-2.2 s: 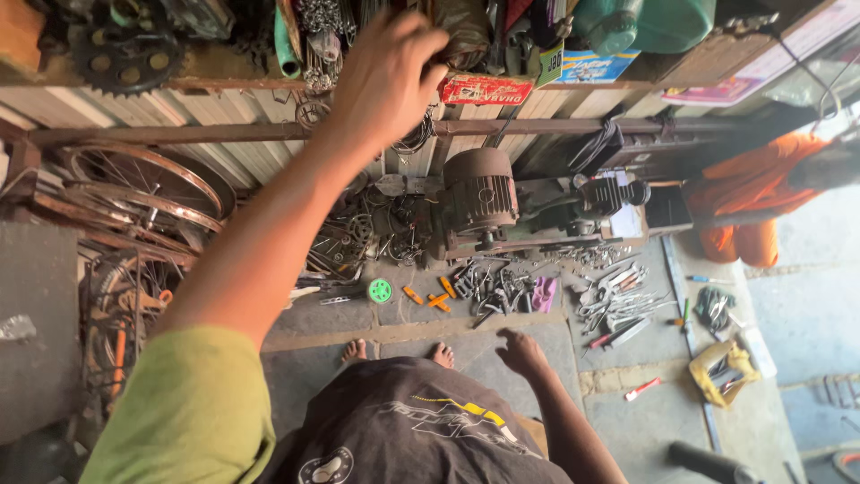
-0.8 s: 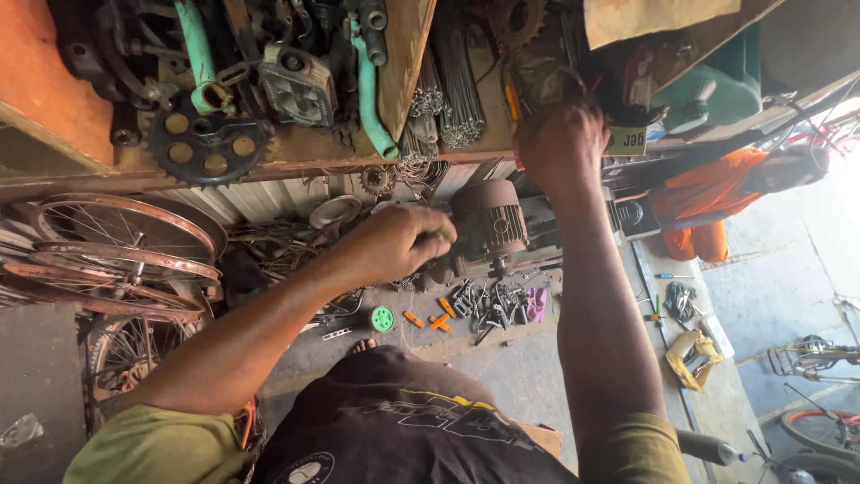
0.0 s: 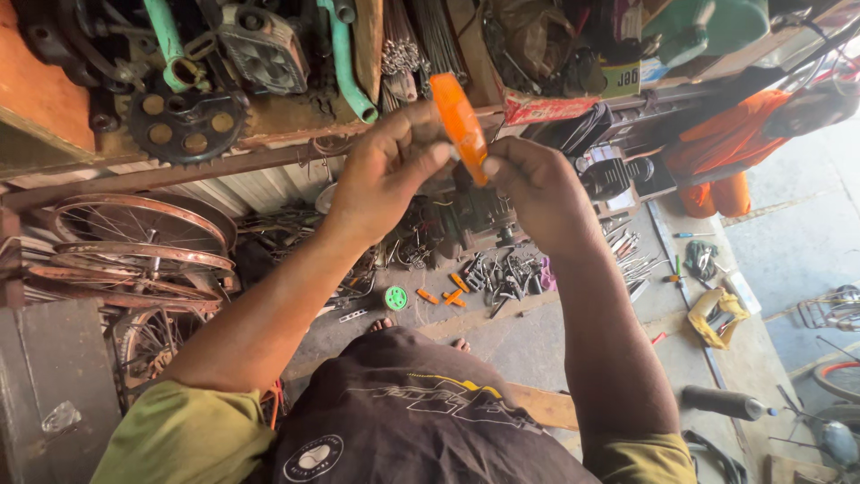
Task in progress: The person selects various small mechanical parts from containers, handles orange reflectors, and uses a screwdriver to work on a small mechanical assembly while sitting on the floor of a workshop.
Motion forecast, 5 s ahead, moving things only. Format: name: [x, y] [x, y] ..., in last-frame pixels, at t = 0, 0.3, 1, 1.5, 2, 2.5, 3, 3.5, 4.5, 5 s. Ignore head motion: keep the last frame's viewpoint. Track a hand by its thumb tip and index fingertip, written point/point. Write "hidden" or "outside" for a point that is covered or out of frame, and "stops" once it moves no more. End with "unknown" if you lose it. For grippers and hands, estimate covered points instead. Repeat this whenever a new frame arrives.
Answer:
orange reflector: [460, 128] [448, 129] [433, 135] [355, 159] [330, 222] [353, 239] [362, 182] [482, 80] [442, 49] [397, 39]
crumpled brown plastic bag: [531, 38] [531, 38] [531, 38] [478, 27] [467, 35] [457, 43] [448, 50] [456, 67] [472, 99] [472, 99]
round black metal brake part: hidden hidden hidden hidden hidden hidden hidden hidden [513, 56] [461, 54]
left hand: [444, 150]/[449, 112] [442, 138]/[450, 107] [414, 146]/[413, 110] [367, 170]/[373, 184] [344, 225]/[349, 224] [366, 245]/[369, 243] [393, 177]/[395, 169] [466, 83]/[491, 61] [427, 59]/[437, 31] [415, 51]/[425, 13]
right hand: [488, 163]/[482, 159] [492, 167]/[498, 148] [460, 167]/[486, 143] [504, 56]/[509, 14] unknown

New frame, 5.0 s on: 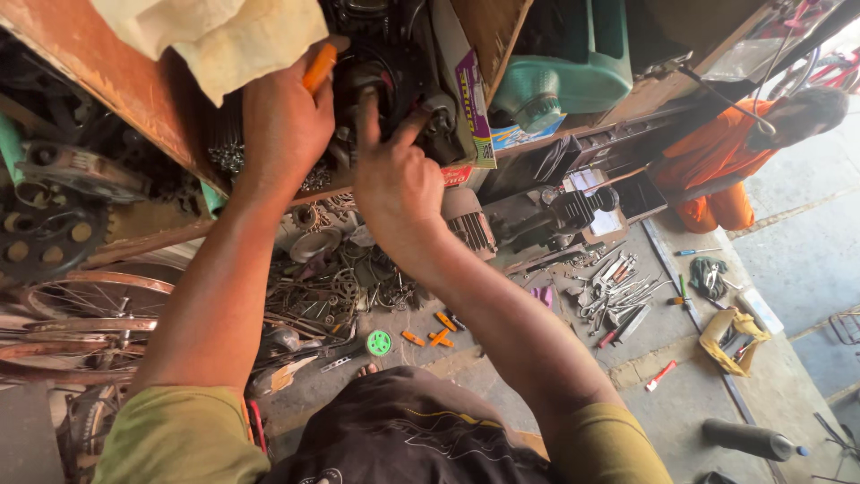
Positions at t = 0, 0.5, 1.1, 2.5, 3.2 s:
orange reflector: [318, 67] [311, 29] [308, 3] [403, 302] [412, 399]
round black metal brake part: [383, 74] [373, 58] [368, 31] [470, 88] hidden
left hand: [338, 77]/[339, 36] [321, 48]/[308, 17] [320, 20]/outside [410, 323]/[402, 286] [407, 399]/[415, 385]
right hand: [378, 153]/[381, 85] [393, 165]/[454, 103] [390, 158]/[403, 114] [453, 279]/[461, 258] [421, 421]/[422, 407]

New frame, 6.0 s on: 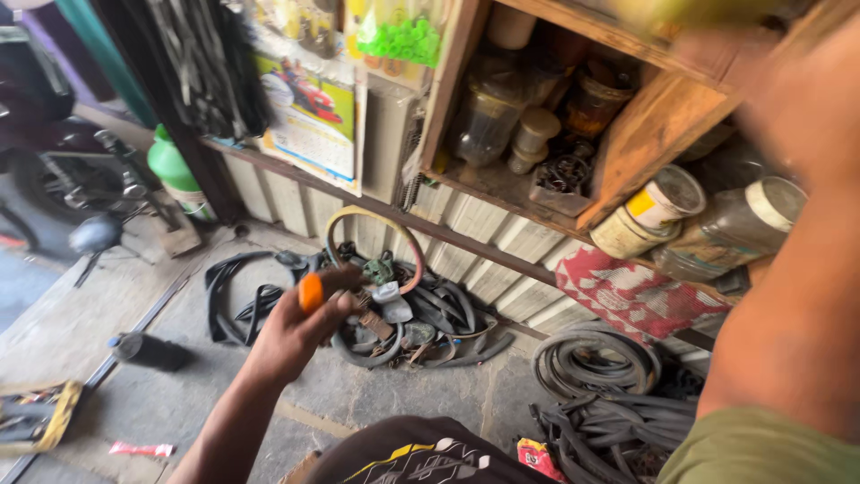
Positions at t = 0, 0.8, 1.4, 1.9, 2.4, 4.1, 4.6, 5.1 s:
orange reflector: [310, 292] [291, 394] [272, 403] [274, 390] hidden [359, 381] [356, 359] [383, 334]
yellow tub of nuts and bolts: [685, 13] [352, 365] [327, 377] [330, 370] [355, 359] [371, 340] [385, 320] [421, 299]
left hand: [345, 304]/[356, 274] [323, 400]/[336, 389] [313, 418]/[319, 386] [314, 409]/[315, 372] [333, 391]/[347, 367] [345, 361]/[355, 343] [355, 340]/[364, 331] [385, 311]/[396, 311]
right hand: [652, 110]/[752, 50] [417, 377]/[412, 379] [398, 385]/[382, 386] [401, 385]/[384, 383] [428, 381]/[418, 380] unknown

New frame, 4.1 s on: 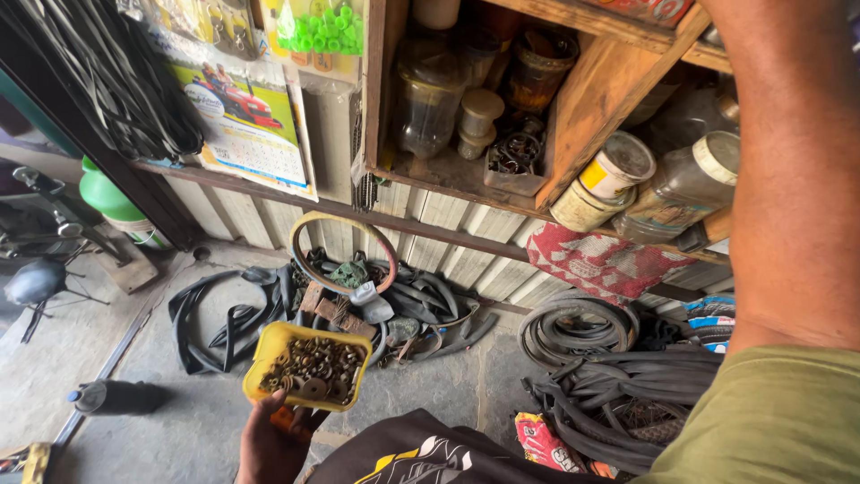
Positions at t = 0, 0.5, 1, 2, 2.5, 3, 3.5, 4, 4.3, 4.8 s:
orange reflector: [298, 414] [290, 393] [313, 365] [364, 334] [339, 387] [334, 388] [288, 425] [300, 431] [308, 400] [317, 344]
yellow tub of nuts and bolts: [309, 367] [320, 346] [353, 321] [550, 298] [636, 355] [692, 380] [744, 301] [758, 291] [778, 347] hidden
left hand: [279, 396]/[294, 371] [286, 373]/[299, 360] [312, 340]/[328, 337] [378, 358]/[381, 351] [340, 398]/[338, 392] [338, 399]/[335, 386] [298, 438]/[295, 428] [307, 444]/[302, 429] [313, 411]/[308, 396] [324, 353]/[330, 348]

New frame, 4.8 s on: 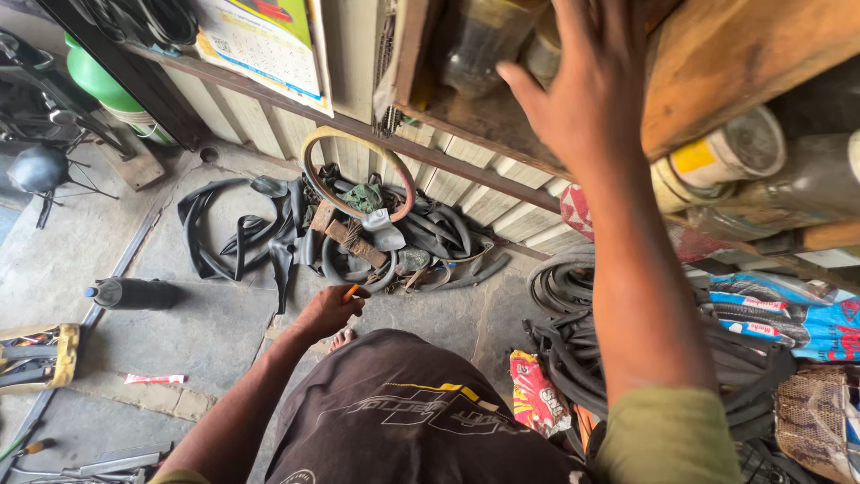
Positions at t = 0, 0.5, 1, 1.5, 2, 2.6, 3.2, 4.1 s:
orange reflector: [352, 292] [335, 273] [410, 273] hidden hidden hidden hidden hidden
clear plastic jar: [484, 47] [460, 32] [421, 252] [425, 335] [441, 351] [431, 308] [449, 318] [435, 319]
yellow jar lid: hidden [506, 17] [485, 258] [685, 327] [586, 308] [557, 318] [564, 325] [556, 319]
left hand: [362, 301]/[366, 294] [359, 277]/[369, 270] [387, 205]/[445, 212] [346, 276]/[415, 244] [335, 293]/[412, 244] [348, 267]/[415, 242] [358, 266]/[424, 241] [363, 269]/[422, 249]
right hand: [518, 74]/outside [490, 50]/outside [442, 299]/[489, 270] [645, 392]/[733, 329] [562, 346]/[613, 316] [529, 350]/[583, 329] [535, 357]/[590, 334] [526, 349]/[583, 329]

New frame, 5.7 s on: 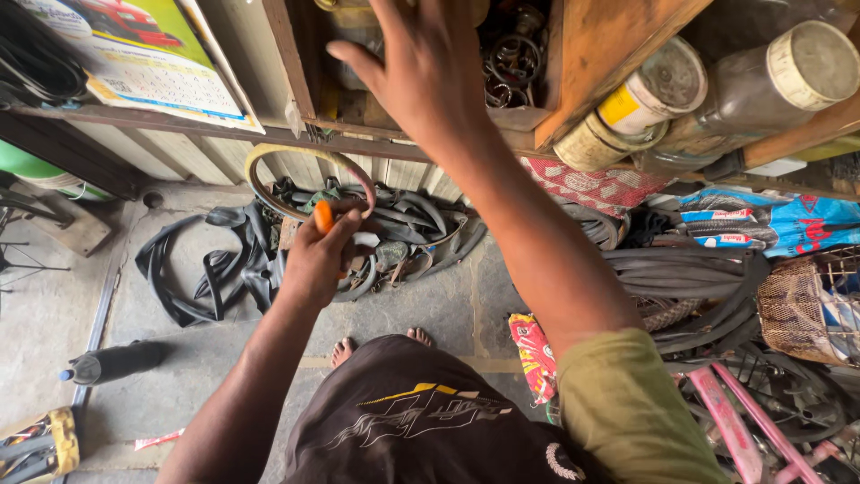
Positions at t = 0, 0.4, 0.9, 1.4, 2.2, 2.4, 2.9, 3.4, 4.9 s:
orange reflector: [324, 216] [377, 192] [435, 123] [445, 122] [447, 155] [443, 172] [401, 229] [230, 391] [142, 463]
clear plastic jar: [360, 47] outside outside outside outside outside outside hidden hidden
long plastic tray of metal rings and parts: [513, 70] [514, 29] [512, 53] [492, 87] [504, 138] [513, 135] [483, 179] [272, 325] [131, 426]
rusty orange tin can: hidden hidden outside outside [576, 9] [630, 79] [622, 210] [378, 302] [213, 314]
left hand: [350, 214]/[360, 207] [400, 200]/[411, 188] [462, 116]/[466, 119] [480, 120]/[473, 116] [475, 182]/[481, 142] [465, 204]/[478, 163] [427, 267]/[438, 213] [269, 412]/[267, 353] [157, 441]/[153, 432]
right hand: [364, 54]/outside [507, 86]/[523, 61] [505, 128]/[521, 113] [482, 164]/[502, 148] [567, 55]/[616, 31] [624, 139]/[684, 122] [615, 242]/[657, 223] [398, 315]/[407, 290] [242, 312]/[231, 304]

